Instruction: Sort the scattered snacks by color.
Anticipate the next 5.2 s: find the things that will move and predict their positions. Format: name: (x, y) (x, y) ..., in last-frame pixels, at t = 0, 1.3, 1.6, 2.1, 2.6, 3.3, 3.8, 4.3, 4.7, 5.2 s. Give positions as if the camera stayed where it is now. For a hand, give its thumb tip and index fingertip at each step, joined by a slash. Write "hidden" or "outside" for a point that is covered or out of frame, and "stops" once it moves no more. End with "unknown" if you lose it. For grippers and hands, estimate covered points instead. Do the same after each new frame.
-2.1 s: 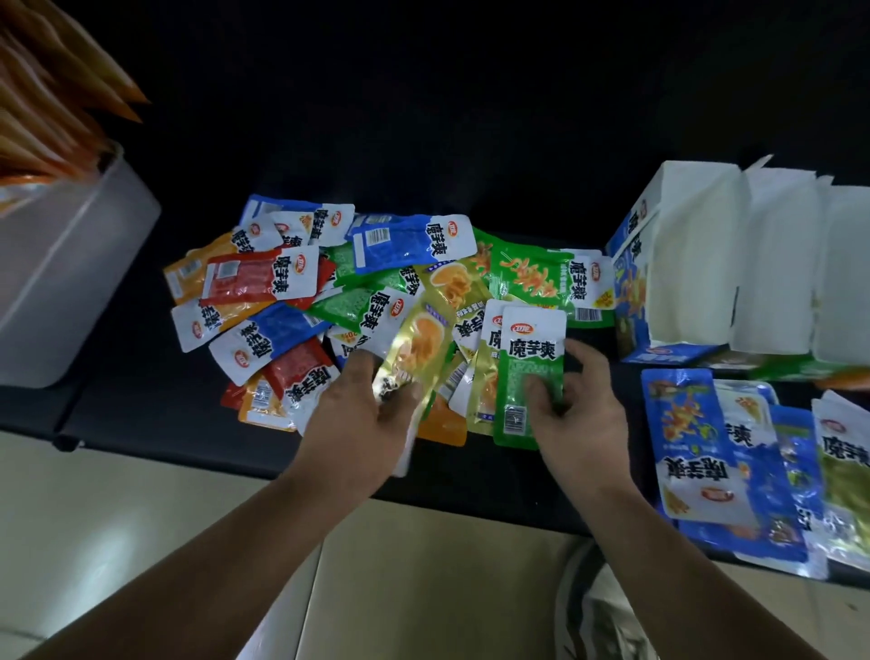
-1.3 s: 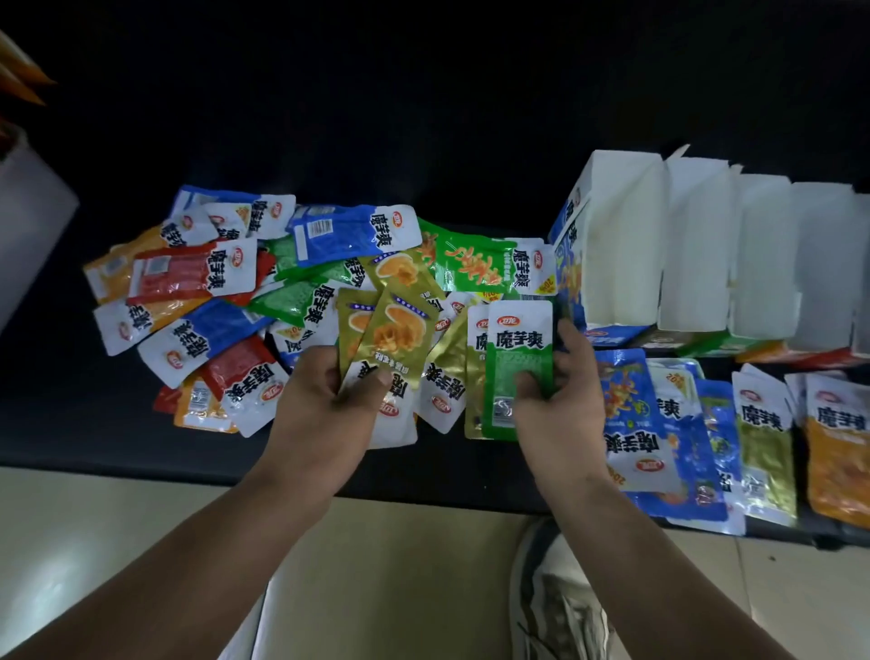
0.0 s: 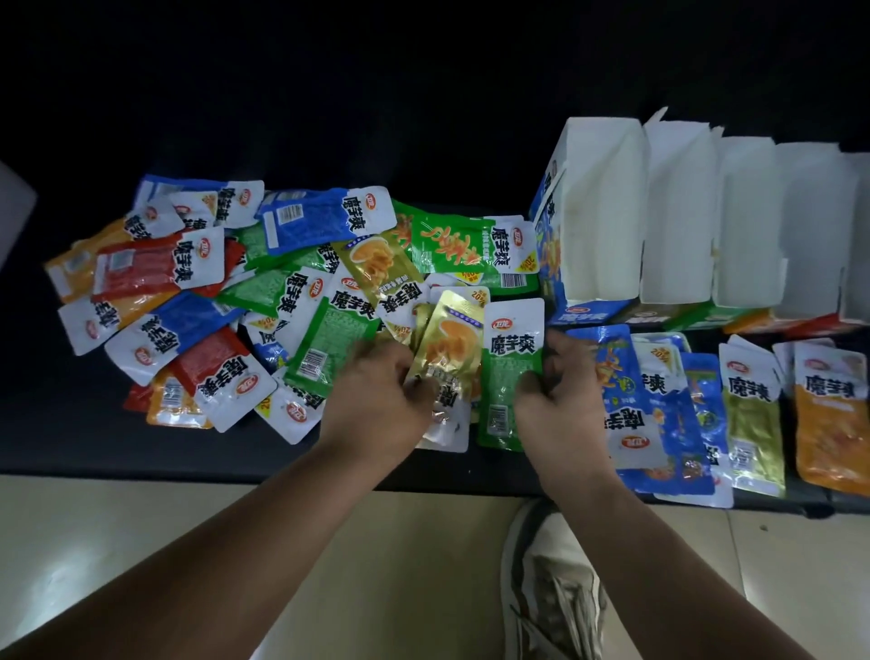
green snack packet: (511, 373) (593, 459) (555, 409) (538, 371) stops
bunch of gold snack packets: (447, 362) (586, 426) (475, 394) (470, 392) (449, 419) (428, 409) (589, 418) (599, 413) (630, 429) (865, 431)
left hand: (429, 380)/(418, 378) (575, 433)/(566, 440) (468, 393)/(444, 406) (462, 393)/(459, 390) (446, 426)/(443, 405) (428, 413)/(422, 400) (545, 403)/(573, 378) (536, 399)/(555, 374) (592, 437)/(600, 421) (665, 458)/(663, 394)
right hand: (529, 384)/(532, 339) (595, 452)/(626, 438) (564, 402)/(561, 382) (565, 448)/(550, 434) (473, 483)/(454, 429) (496, 455)/(494, 408) (569, 418)/(567, 401) (600, 417)/(593, 391) (612, 440)/(614, 373) (823, 450)/(858, 379)

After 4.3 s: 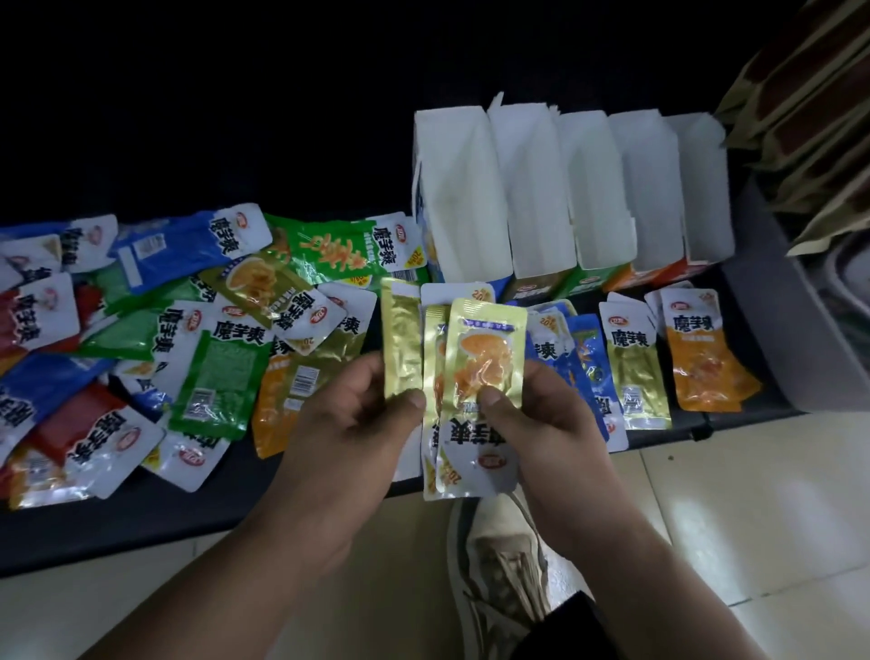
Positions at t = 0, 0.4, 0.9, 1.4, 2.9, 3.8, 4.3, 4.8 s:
bunch of gold snack packets: (465, 395) (495, 404) (688, 360) (641, 348) (569, 330) stops
bunch of green snack packets: (344, 250) (344, 250) (344, 250) (344, 250) (344, 250) (323, 248) (265, 297) (252, 330)
pair of gold snack packets: (299, 327) (299, 327) (299, 327) (299, 327) (299, 327) (228, 309) (105, 342) (27, 396)
green snack packet: (224, 372) (224, 372) (224, 372) (224, 372) (224, 372) (122, 381) (33, 421) (16, 433)
left hand: (419, 392)/(430, 364) (475, 417)/(484, 399) (550, 420)/(542, 361) (477, 448)/(468, 393) (332, 441)/(339, 391) (269, 396)/(277, 306) (219, 410)/(223, 335) (254, 368)/(232, 318)
right hand: (488, 395)/(478, 371) (498, 415)/(487, 352) (684, 381)/(700, 314) (646, 379)/(662, 351) (383, 466)/(376, 445) (318, 300)/(325, 228) (255, 348)/(266, 264) (297, 356)/(262, 321)

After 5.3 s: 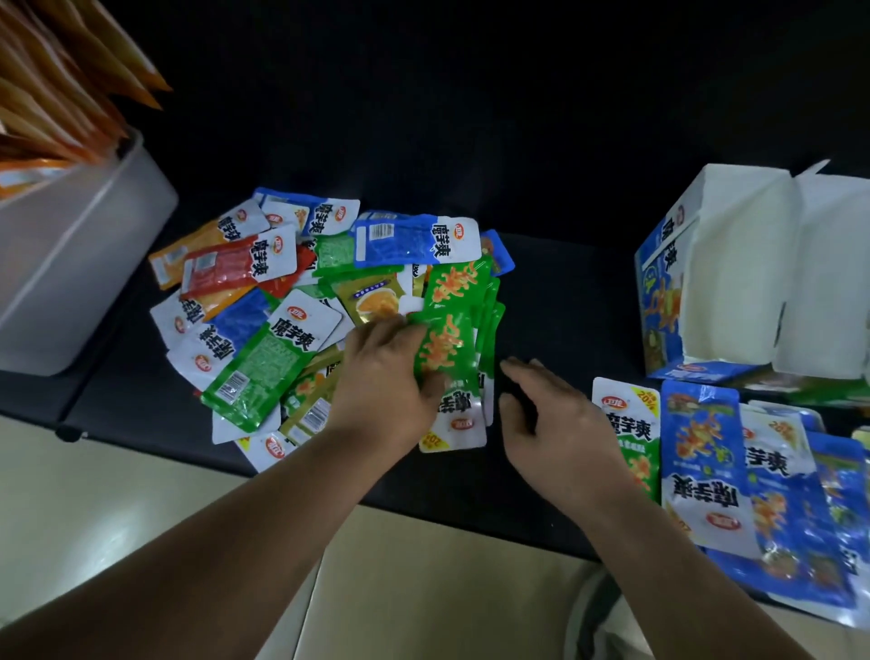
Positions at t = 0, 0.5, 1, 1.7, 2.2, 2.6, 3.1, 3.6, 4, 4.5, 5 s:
bunch of green snack packets: (449, 361) (458, 325) (461, 320) (487, 360) (514, 366) (460, 379) (444, 409) (596, 412) (617, 420) (635, 454) (647, 410)
green snack packet: hidden (490, 428) (497, 411) (506, 429) (529, 448) (513, 434) (510, 447) (640, 442) (636, 454) hidden hidden
pair of green snack packets: (462, 288) (462, 288) (462, 288) (462, 288) (462, 288) (462, 288) (462, 288) (462, 288) (462, 288) (462, 288) (483, 393)
left hand: (442, 379)/(418, 333) (471, 453)/(485, 406) (490, 381)/(423, 321) (485, 392)/(466, 338) (499, 412)/(513, 340) (445, 400)/(442, 384) (440, 414)/(425, 388) (580, 416)/(554, 382) (586, 427)/(578, 398) (569, 442)/(548, 427) (450, 413)/(449, 384)
right hand: (508, 401)/(503, 361) (498, 408)/(533, 341) (500, 405)/(546, 334) (514, 399)/(544, 349) (516, 425)/(512, 402) (507, 441)/(532, 394) (503, 440)/(513, 408) (650, 455)/(635, 424) (680, 448)/(661, 417) (595, 472)/(610, 431) (510, 442)/(514, 403)

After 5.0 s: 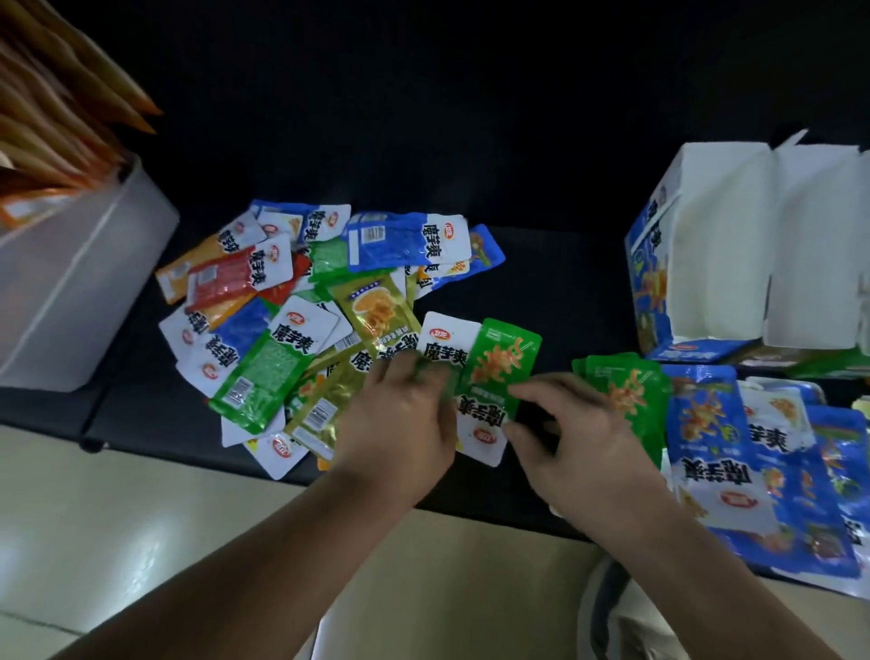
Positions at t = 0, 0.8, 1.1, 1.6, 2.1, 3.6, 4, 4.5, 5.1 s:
pair of green snack packets: (472, 384) (511, 379) (590, 393) (601, 421) (574, 396) (605, 415) stops
pair of gold snack packets: (356, 354) (356, 354) (356, 354) (356, 354) (376, 371) (442, 378) (832, 561) outside outside
left hand: (445, 406)/(443, 378) (489, 392)/(479, 332) (546, 404)/(554, 365) (556, 451)/(561, 400) (443, 427)/(437, 372) (422, 397)/(426, 386) (665, 513)/(695, 505) outside (850, 511)/outside
right hand: (504, 430)/(506, 393) (535, 384)/(539, 353) (585, 406)/(591, 375) (587, 452)/(608, 410) (567, 476)/(548, 446) (446, 384)/(475, 347) (714, 530)/(747, 441) outside outside

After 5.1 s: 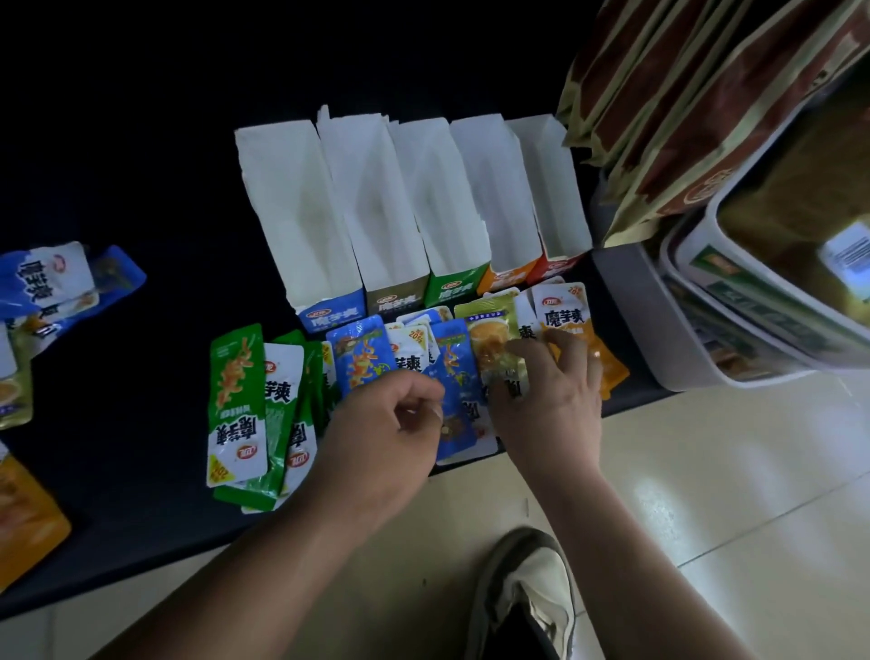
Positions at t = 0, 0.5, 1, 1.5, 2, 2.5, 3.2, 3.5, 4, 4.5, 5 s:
bunch of green snack packets: (302, 415) (302, 415) (302, 415) (302, 415) (302, 415) (253, 380) (265, 414) (270, 410) (279, 405) (223, 384) (261, 414)
pair of green snack packets: (252, 412) (252, 412) (252, 412) (252, 412) (252, 412) (184, 425) (190, 422) (190, 414) (193, 421) (132, 456) (176, 434)
pair of gold snack packets: (500, 354) (496, 372) (508, 346) (530, 347) (528, 364) (520, 374) stops
stack of blue snack packets: (408, 374) (408, 374) (401, 371) (389, 378) (379, 380) (381, 380) (394, 383) (391, 382) (377, 375) stops
left hand: (432, 402)/(446, 395) (318, 442)/(334, 435) (439, 429)/(444, 408) (426, 442)/(427, 394) (413, 454)/(417, 413) (316, 503)/(328, 446) (283, 505)/(275, 426) (273, 499)/(259, 420) (249, 503)/(237, 429) (39, 582)/(43, 492) outside
right hand: (497, 389)/(511, 354) (386, 407)/(383, 398) (501, 401)/(500, 364) (499, 409)/(497, 378) (459, 409)/(455, 388) (346, 441)/(329, 403) (328, 443)/(330, 415) (335, 434)/(326, 412) (295, 477)/(284, 438) (64, 495)/(74, 441) outside

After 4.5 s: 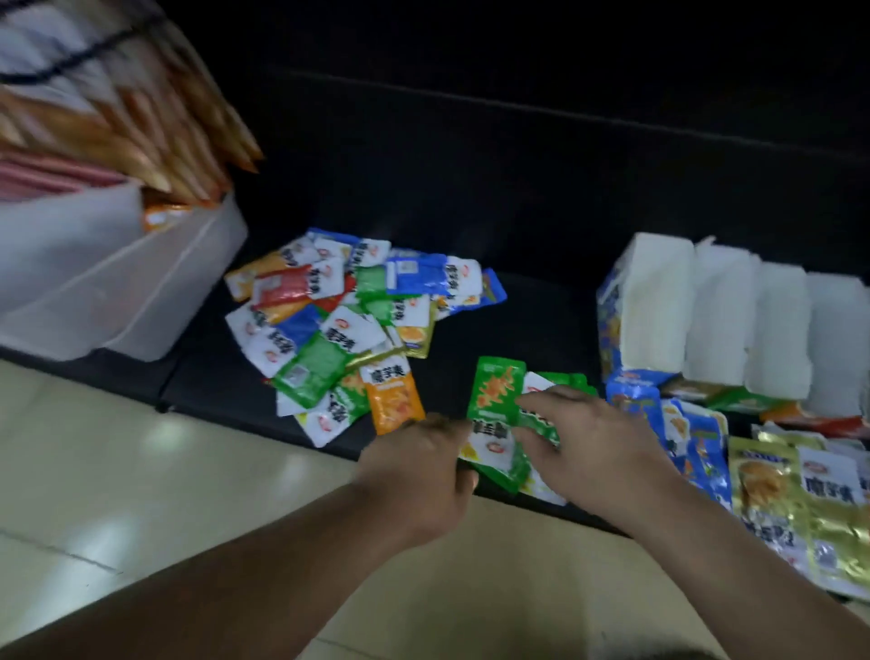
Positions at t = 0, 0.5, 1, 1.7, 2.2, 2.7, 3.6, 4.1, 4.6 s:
bunch of green snack packets: (568, 395) (567, 427) stops
pair of green snack packets: (503, 412) (525, 413) stops
orange snack packet: (393, 395) (393, 395) (393, 395) (390, 387) (461, 365) (564, 397) outside outside outside
green snack packet: (326, 357) (326, 357) (353, 346) (331, 369) (379, 371) (470, 385) (748, 497) (746, 488) (788, 502)
left hand: (475, 461)/(471, 410) (325, 448)/(323, 387) (351, 385)/(350, 338) (332, 388)/(325, 377) (388, 384)/(381, 368) (478, 398)/(472, 387) (780, 522)/(759, 498) (774, 514)/(757, 491) (826, 528)/(797, 492)
right hand: (517, 422)/(510, 392) (380, 385)/(395, 356) (393, 361)/(421, 351) (370, 410)/(410, 374) (431, 385)/(481, 339) (563, 415)/(572, 390) outside outside outside

